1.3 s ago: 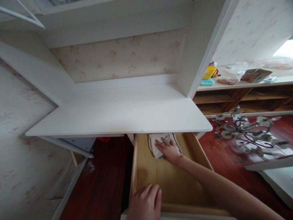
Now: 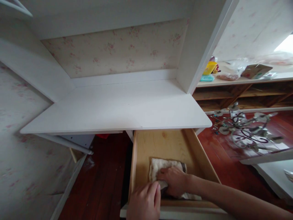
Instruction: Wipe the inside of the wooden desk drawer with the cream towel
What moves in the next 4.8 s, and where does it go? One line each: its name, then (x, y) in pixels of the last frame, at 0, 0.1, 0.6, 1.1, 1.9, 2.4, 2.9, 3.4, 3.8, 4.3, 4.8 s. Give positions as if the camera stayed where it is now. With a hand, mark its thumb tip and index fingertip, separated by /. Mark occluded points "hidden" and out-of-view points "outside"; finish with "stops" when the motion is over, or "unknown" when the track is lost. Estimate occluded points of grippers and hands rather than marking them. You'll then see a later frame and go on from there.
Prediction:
cream patterned towel: (168, 174) (160, 173) (151, 141) (156, 140) (182, 163) (173, 175) (150, 166) (150, 142) (145, 140) (151, 137) (181, 139)
left hand: (155, 187)/(159, 188) (154, 186)/(159, 189) (154, 186)/(157, 192) (154, 186)/(156, 193) (155, 188)/(158, 191) (155, 188)/(158, 191) (154, 188)/(157, 195) (154, 188)/(156, 194) stops
right hand: (166, 192)/(162, 185) (156, 191)/(153, 183) (144, 154)/(142, 143) (155, 149)/(150, 141) (190, 173)/(181, 165) (178, 190)/(170, 179) (145, 180)/(142, 170) (144, 147)/(143, 140) (145, 149)/(142, 143) (149, 140)/(146, 139) (180, 142)/(176, 142)

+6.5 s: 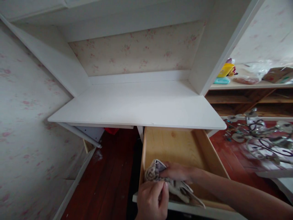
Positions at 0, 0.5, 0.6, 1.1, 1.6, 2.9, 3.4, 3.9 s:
cream patterned towel: hidden (153, 167) (153, 160) (152, 144) (147, 139) (212, 194) hidden hidden
left hand: (162, 184)/(165, 193) (160, 186)/(160, 203) (160, 186)/(160, 202) (161, 184)/(161, 200) (161, 186)/(162, 203) (167, 182)/(166, 197) (171, 188)/(169, 199) (169, 186)/(168, 197)

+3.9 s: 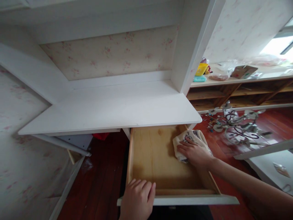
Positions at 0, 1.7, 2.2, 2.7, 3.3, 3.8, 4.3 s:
cream patterned towel: hidden hidden hidden (172, 136) (149, 133) (160, 136) (168, 138)
wooden drawer with white front: (165, 163) (157, 132) stops
left hand: (151, 182)/(151, 193) (153, 126)/(155, 118) (124, 114)/(124, 112) stops

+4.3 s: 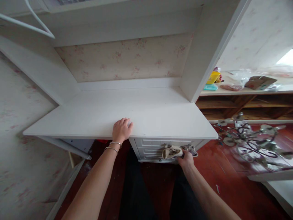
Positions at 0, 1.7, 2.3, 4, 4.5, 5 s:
cream patterned towel: (177, 152) (181, 152) (191, 168) (146, 113) stops
left hand: (132, 123)/(130, 120) (131, 124)/(130, 120) (131, 124)/(130, 121) (131, 124)/(131, 120) (131, 124)/(131, 120) (125, 123)/(128, 118)
right hand: (179, 149)/(180, 144) (183, 150)/(184, 146) (195, 161)/(189, 155) unknown

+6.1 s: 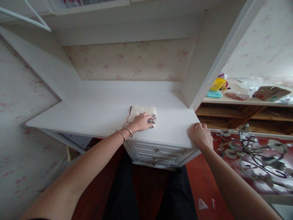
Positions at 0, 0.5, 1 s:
left hand: (152, 124)/(152, 121) (146, 117)/(150, 114) (147, 130)/(152, 125)

